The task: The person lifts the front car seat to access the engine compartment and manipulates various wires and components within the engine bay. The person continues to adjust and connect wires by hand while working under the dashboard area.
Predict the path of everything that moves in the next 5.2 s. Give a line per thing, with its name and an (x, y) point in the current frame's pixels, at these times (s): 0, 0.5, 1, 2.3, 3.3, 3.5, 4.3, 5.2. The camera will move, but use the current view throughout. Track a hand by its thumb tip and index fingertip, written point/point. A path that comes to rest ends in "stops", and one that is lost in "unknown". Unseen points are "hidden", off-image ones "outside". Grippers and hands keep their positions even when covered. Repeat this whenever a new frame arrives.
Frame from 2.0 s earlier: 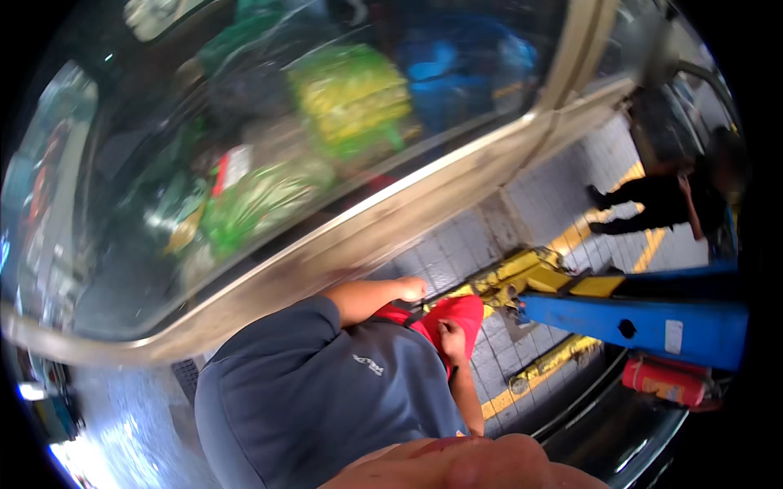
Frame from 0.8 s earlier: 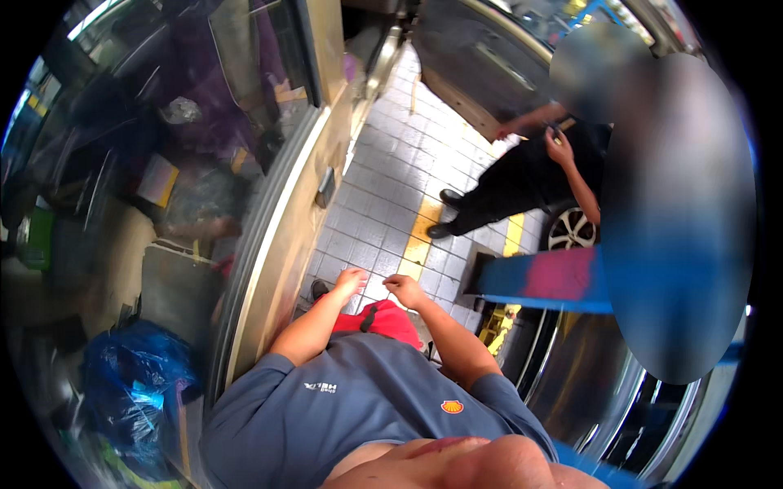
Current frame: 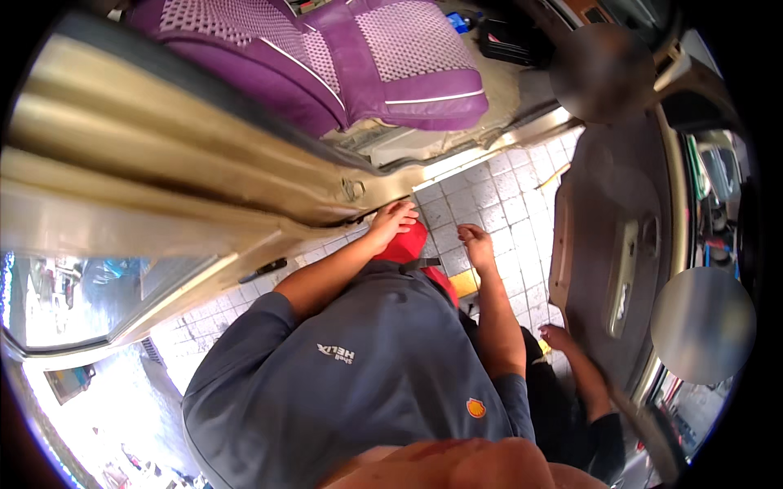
purple patterned car seat: (385, 59) (385, 59) (385, 59) (358, 55) (373, 71) stops
left hand: (407, 201)/(412, 204) (383, 135)/(388, 134) (374, 130)/(375, 124) (364, 131)/(371, 126) (402, 71)/(383, 62) (402, 77)/(384, 67) (402, 82)/(382, 71) (408, 69)/(392, 59)
right hand: (462, 228)/(458, 226) (438, 77)/(429, 72) (377, 37)/(361, 34) (125, 56)/(117, 65) (478, 93)/(472, 100) (460, 103)/(454, 112) (471, 86)/(460, 86) (446, 35)/(441, 42)

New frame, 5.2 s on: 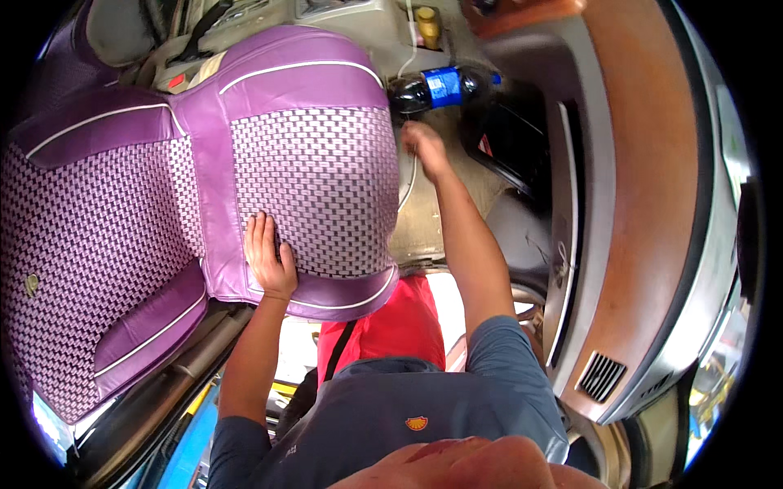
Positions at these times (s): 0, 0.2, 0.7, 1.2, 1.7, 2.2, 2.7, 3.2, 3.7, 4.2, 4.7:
purple patterned car seat: (263, 183) (263, 183) (263, 183) (263, 183) (263, 183) (274, 173) (175, 276) (102, 328) (125, 352) (161, 374) (161, 374)
gray metal engine cover: hidden hidden hidden hidden hidden hidden (298, 171) (298, 171) (298, 171) (297, 171) (309, 144)
left hand: (284, 243)/(269, 218) (285, 250)/(272, 222) (293, 255)/(280, 226) (291, 250)/(278, 221) (291, 247)/(278, 220) (310, 271)/(286, 246) (219, 410)/(166, 388) (173, 378)/(143, 385) (180, 391)/(147, 392) (257, 418)/(241, 418) (326, 334)/(310, 316)
right hand: (407, 126)/(401, 125) (393, 84)/(392, 94) (405, 78)/(408, 85) (409, 64)/(410, 68) (403, 206)/(384, 214) (407, 208)/(383, 205) (270, 396)/(237, 322) (320, 284)/(321, 267) (345, 254)/(350, 248) (339, 251)/(341, 248) (338, 220)/(347, 213)

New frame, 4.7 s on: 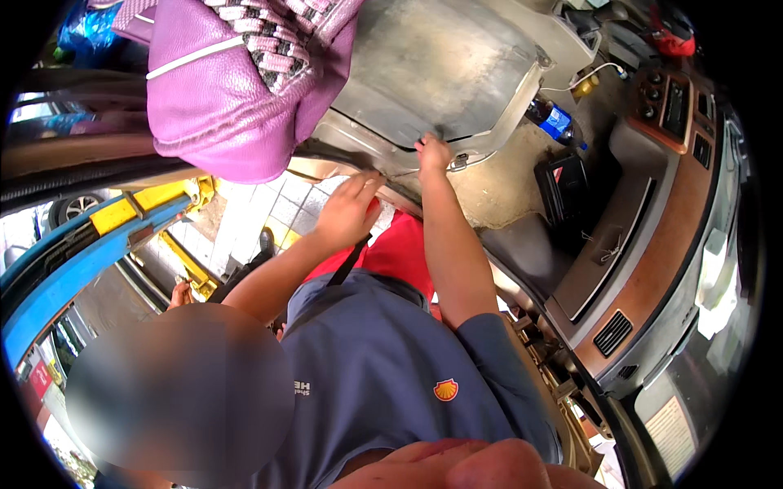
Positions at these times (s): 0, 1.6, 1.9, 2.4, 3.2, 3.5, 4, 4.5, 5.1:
gray metal engine cover: (434, 67) (490, 186) (513, 182) (541, 163) (547, 175) stops
left hand: (377, 208)/(382, 179) (395, 205)/(396, 189) (422, 209)/(429, 194) (463, 181)/(474, 158) (440, 161)/(439, 144) (438, 163)/(437, 145) (428, 96)/(424, 89) (390, 94)/(389, 96) (423, 79)/(422, 83)
right hand: (427, 132)/(430, 135) (477, 264)/(471, 269) (491, 257)/(486, 258) (539, 239)/(536, 243) (531, 96)/(530, 88) (492, 73)/(495, 71) stops

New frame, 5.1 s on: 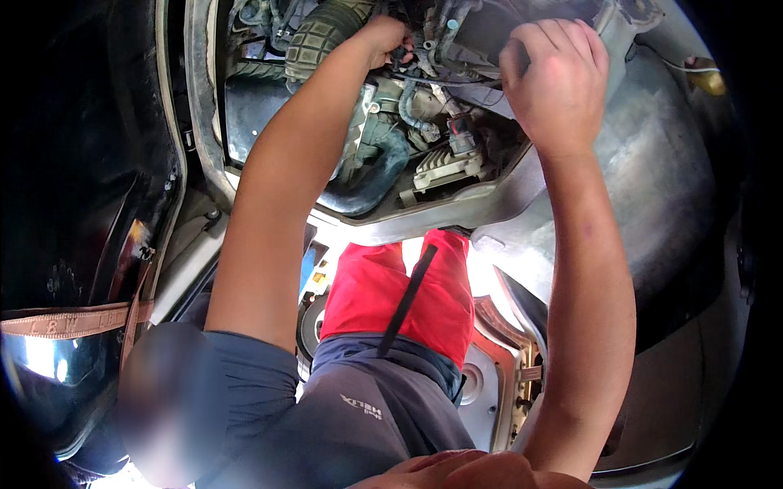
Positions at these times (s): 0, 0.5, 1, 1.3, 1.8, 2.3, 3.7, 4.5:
small black wire connector: (400, 55) (415, 57) (416, 61) hidden hidden hidden (405, 16) (397, 26)
left hand: (412, 29)/(414, 35) (421, 37)/(421, 43) (424, 39)/(427, 49) (424, 45)/(422, 46) (417, 56)/(399, 46) (415, 11)/(389, 3) (399, 20)/(398, 15) (401, 22)/(398, 22)
right hand: (517, 43)/(520, 42) (522, 40)/(528, 44) (523, 41)/(528, 43) (524, 39)/(529, 39) (526, 37)/(529, 35) (526, 38)/(530, 36) (531, 39)/(536, 36) (521, 34)/(528, 34)

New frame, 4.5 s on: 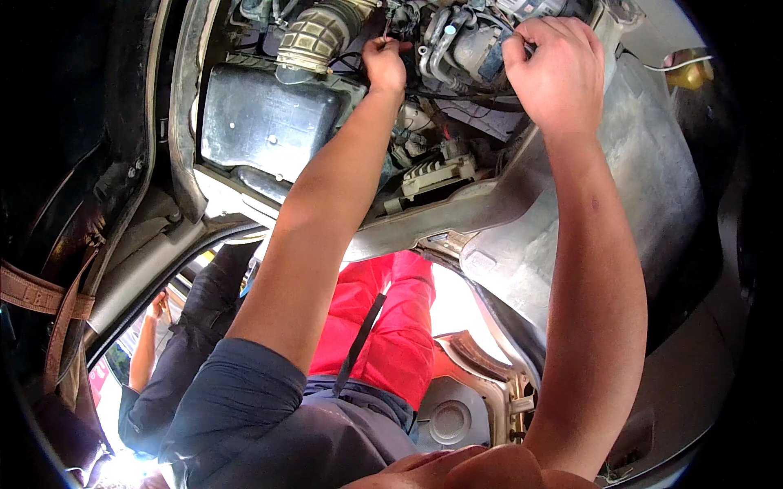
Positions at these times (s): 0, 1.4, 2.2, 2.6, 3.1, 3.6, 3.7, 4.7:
small black wire connector: (391, 42) (398, 48) (407, 50) (409, 58) (405, 52) (414, 44) (413, 44) (410, 54)
left hand: (396, 38)/(393, 37) (411, 51)/(395, 39) (409, 58)/(388, 42) (405, 49)/(406, 44) (381, 44)/(404, 38) (415, 52)/(399, 32) (419, 54)/(400, 31) (421, 61)/(399, 40)

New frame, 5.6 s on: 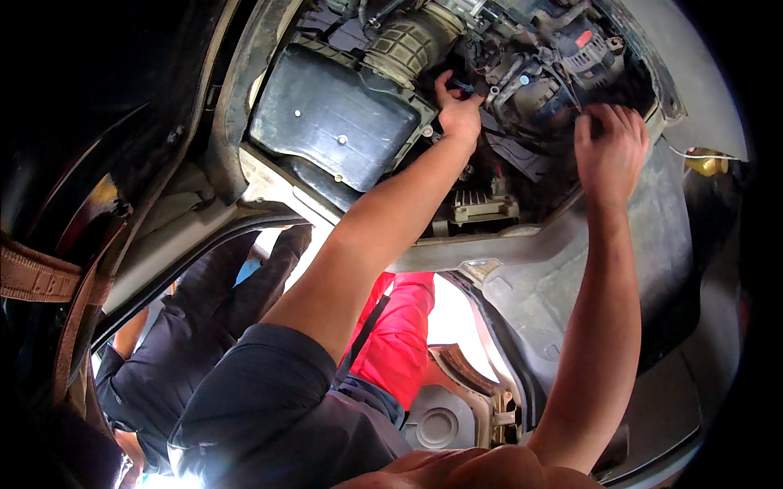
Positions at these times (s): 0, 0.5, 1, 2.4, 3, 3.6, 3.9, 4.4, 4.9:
small black wire connector: (465, 87) (468, 93) (471, 113) (474, 107) (461, 76) (463, 52) stops
left hand: (481, 96)/(454, 79) (480, 102)/(458, 90) (483, 123)/(468, 105) (481, 110)/(467, 99) (472, 78)/(447, 65) (462, 50)/(457, 47) (462, 46)/(462, 50) (454, 54)/(460, 61) (450, 54)/(456, 58)

